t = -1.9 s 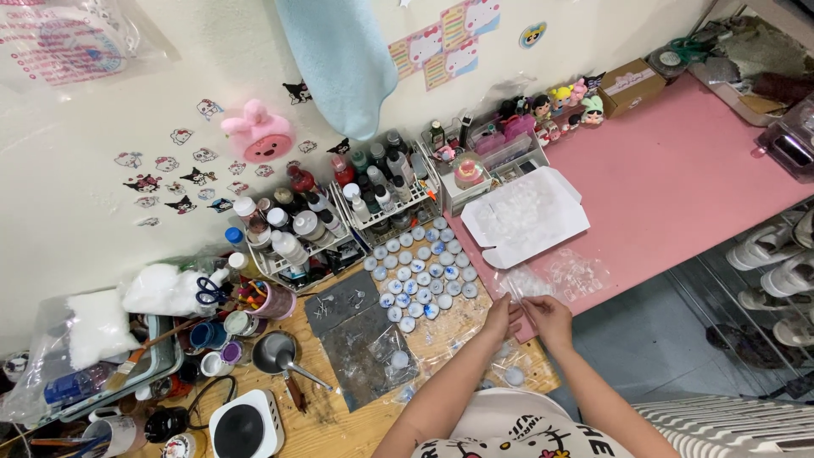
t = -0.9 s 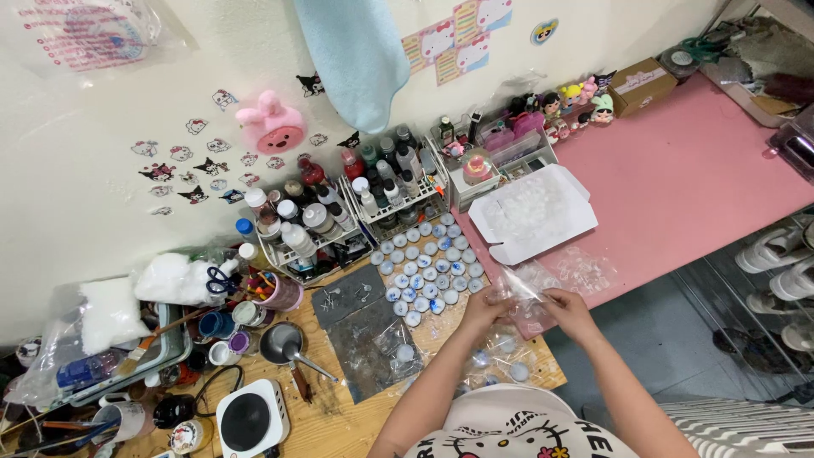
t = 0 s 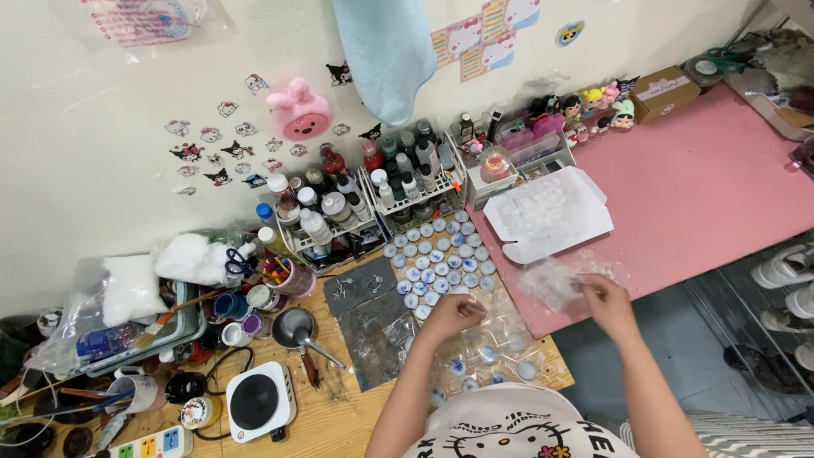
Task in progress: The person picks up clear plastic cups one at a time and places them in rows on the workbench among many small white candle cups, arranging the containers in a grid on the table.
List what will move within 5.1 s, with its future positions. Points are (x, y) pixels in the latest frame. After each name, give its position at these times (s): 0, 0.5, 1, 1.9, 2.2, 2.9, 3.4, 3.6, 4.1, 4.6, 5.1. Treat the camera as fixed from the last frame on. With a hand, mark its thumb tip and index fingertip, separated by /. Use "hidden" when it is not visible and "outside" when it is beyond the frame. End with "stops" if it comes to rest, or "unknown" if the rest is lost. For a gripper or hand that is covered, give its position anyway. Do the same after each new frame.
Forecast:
small clear plastic bag: (474, 312) (440, 316) (440, 325) (441, 341) (445, 344) (434, 337) (414, 318) (404, 311) (394, 312) (391, 301) (415, 301)
white and blue tealight candle: (398, 261) (398, 261) (398, 261) (398, 261) (398, 261) (398, 261) (398, 261) (398, 261) (398, 255) (406, 240) (416, 285)
left hand: (480, 321)/(478, 312) (445, 308)/(448, 302) (440, 315)/(439, 311) (442, 345)/(418, 324) (441, 349)/(434, 335) (419, 334)/(410, 326) (402, 323)/(398, 317) (400, 319)/(397, 313) (386, 308)/(385, 305) (387, 285)/(380, 292) (411, 303)/(401, 285)
right hand: (580, 285)/(576, 277) (570, 290)/(594, 280) (454, 346)/(447, 313) (452, 328)/(447, 325) (454, 324)/(453, 327) (434, 314)/(433, 311) (420, 295)/(418, 295) (410, 267)/(405, 273) (398, 266)/(397, 246) (400, 255)/(402, 232) (424, 297)/(402, 276)

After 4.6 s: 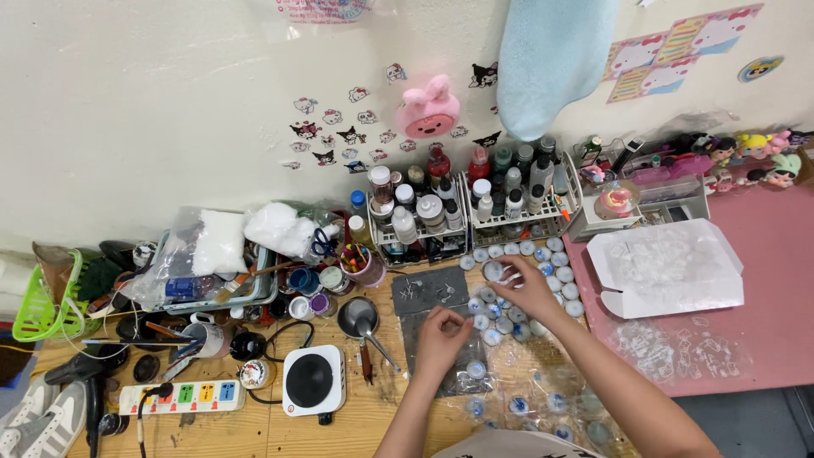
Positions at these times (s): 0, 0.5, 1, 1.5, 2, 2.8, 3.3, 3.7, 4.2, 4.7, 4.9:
small clear plastic bag: (471, 341) (508, 360) (528, 394) (550, 416) (575, 426) (591, 454) (583, 437) (574, 440) (567, 457) (567, 457) (562, 453)
white and blue tealight candle: (493, 270) (507, 336) (521, 362) (541, 396) (562, 400) (574, 436) (568, 425) (560, 430) (557, 436) hidden hidden
left hand: (470, 323)/(460, 327) (497, 355)/(492, 333) (530, 395)/(518, 356) (548, 413)/(549, 369) (560, 412)/(564, 393) (576, 437)/(573, 427) (569, 418)/(561, 379) (561, 411)/(561, 402) (575, 452)/(582, 437) (576, 450)/(575, 442) (572, 439)/(566, 434)
right hand: (489, 290)/(496, 264) (523, 365)/(505, 335) (551, 403)/(516, 366) (570, 453)/(553, 407) (598, 425)/(594, 415) (612, 457)/(609, 450) (619, 436)/(626, 395) (603, 428)/(594, 412) (574, 438)/(565, 424) stops

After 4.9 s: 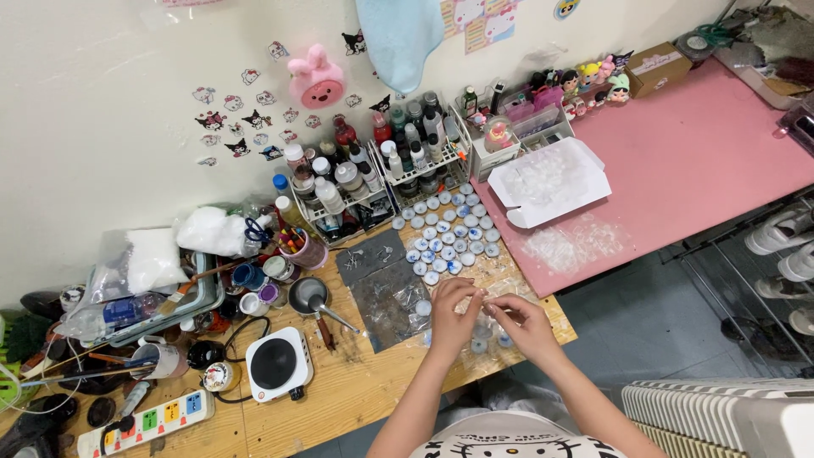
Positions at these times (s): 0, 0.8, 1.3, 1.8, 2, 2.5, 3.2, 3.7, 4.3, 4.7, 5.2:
small clear plastic bag: (487, 318) (489, 319) (492, 312) (490, 311) (488, 303) (489, 297) (493, 291) (485, 288) (451, 313) (447, 303) (452, 300)
white and blue tealight candle: hidden hidden (489, 315) (489, 319) (487, 309) (488, 303) (491, 297) (485, 293) (453, 306) stops
left hand: (486, 297)/(482, 296) (490, 301)/(486, 299) (383, 259)/(395, 259) (477, 290)/(474, 274) (475, 284)/(477, 277) (474, 280)/(474, 272) (478, 279)/(481, 272) (482, 275)/(480, 270) (434, 320)/(434, 315) (413, 336)/(423, 338) (388, 360)/(389, 356)
right hand: (494, 312)/(490, 305) (497, 313)/(493, 305) (518, 295)/(512, 292) (511, 285)/(506, 278) (513, 282)/(509, 273) (513, 282)/(506, 271) (520, 283)/(508, 273) (505, 285)/(502, 257) (457, 306)/(459, 303) (450, 303)/(461, 287) (552, 270)/(569, 246)

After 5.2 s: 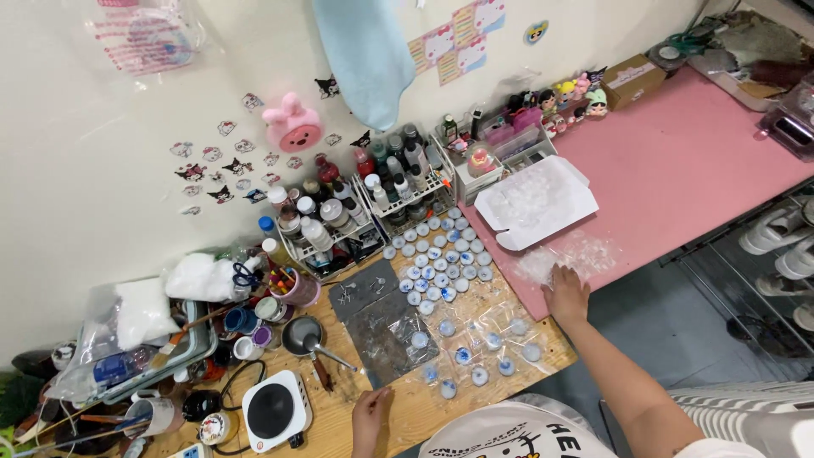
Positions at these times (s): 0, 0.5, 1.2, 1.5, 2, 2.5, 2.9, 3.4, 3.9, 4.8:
small clear plastic bag: hidden hidden hidden (509, 303) (470, 318) (428, 320) (455, 329) (458, 342) (462, 354) (460, 362)
left hand: (386, 392)/(387, 388) (431, 308)/(433, 307) (526, 289)/(521, 272) (495, 290)/(510, 288) (461, 310)/(474, 310) (434, 310)/(440, 303) (447, 322)/(447, 316) (439, 338)/(427, 327) (449, 355)/(454, 336) (443, 358)/(447, 343)
right hand: (543, 287)/(557, 263) (548, 281)/(555, 282) (534, 290)/(540, 287) (543, 288)/(542, 282) (571, 246)/(572, 243) (532, 252)/(533, 243) (463, 318)/(458, 315) (465, 315)/(460, 316) (464, 322)/(464, 326) (469, 340)/(467, 340)

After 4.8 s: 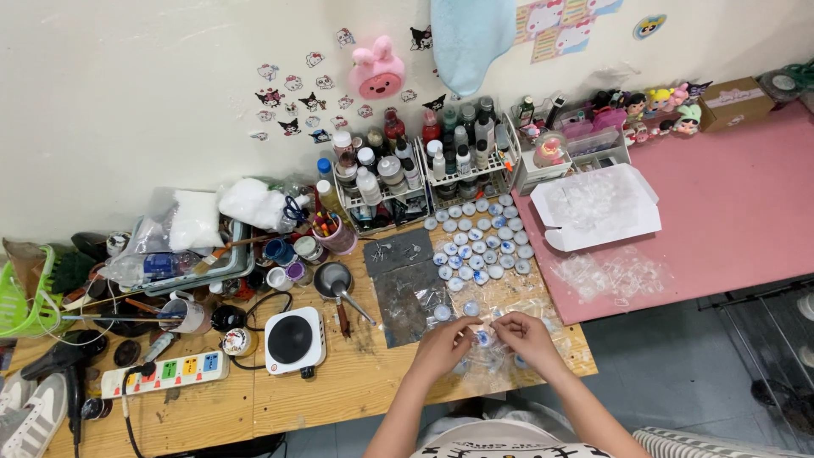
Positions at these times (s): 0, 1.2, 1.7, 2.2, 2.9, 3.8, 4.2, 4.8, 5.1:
small clear plastic bag: (485, 346) (477, 325) (468, 298) (463, 287) (462, 285) (482, 289) (493, 292) (504, 303) (502, 302)
blue-patterned tealight candle: (499, 221) (499, 221) (499, 221) (501, 216) (500, 205) (489, 271) (492, 284) (504, 303) (501, 303)
left hand: (471, 338)/(477, 324) (469, 315)/(473, 312) (458, 293)/(462, 284) (460, 286)/(464, 276) (460, 276)/(463, 265) (478, 274)/(480, 258) (483, 273)/(491, 264) (499, 294)/(496, 287) (500, 291)/(495, 289)
right hand: (497, 328)/(495, 328) (507, 270)/(507, 262) (501, 225)/(510, 210) (499, 224)/(510, 204) (496, 216)/(507, 194) (505, 284)/(475, 251) (503, 293)/(503, 280) (524, 296)/(523, 285) (517, 296)/(517, 259)

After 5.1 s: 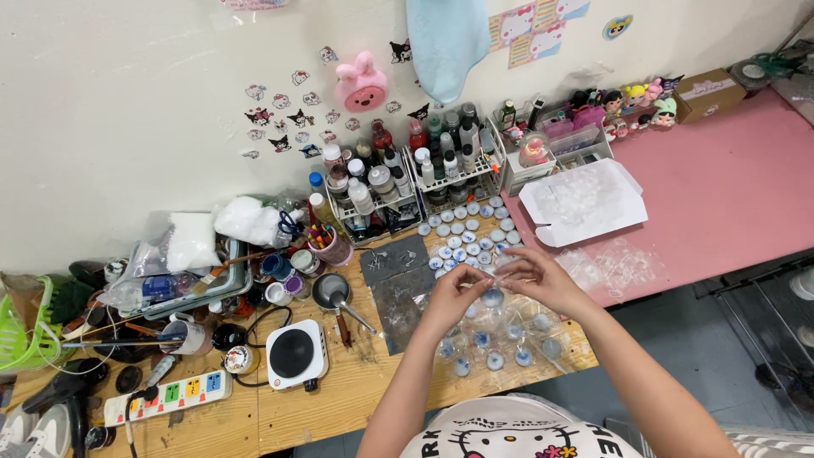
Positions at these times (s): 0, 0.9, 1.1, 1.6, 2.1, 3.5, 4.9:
stack of clear plastic bags: (580, 268) (580, 268) (580, 268) (580, 268) (580, 268) (580, 268) (612, 265)
left hand: (489, 285)/(485, 283) (485, 277)/(485, 264) (483, 282)/(494, 279) (491, 286)/(496, 279) (483, 288)/(482, 281) (518, 320)/(519, 312) (582, 261)/(593, 270)
right hand: (506, 288)/(503, 253) (527, 282)/(514, 274) (530, 286)/(515, 280) (517, 287)/(514, 275) (507, 296)/(503, 278) (562, 295)/(579, 273) (641, 283)/(640, 271)

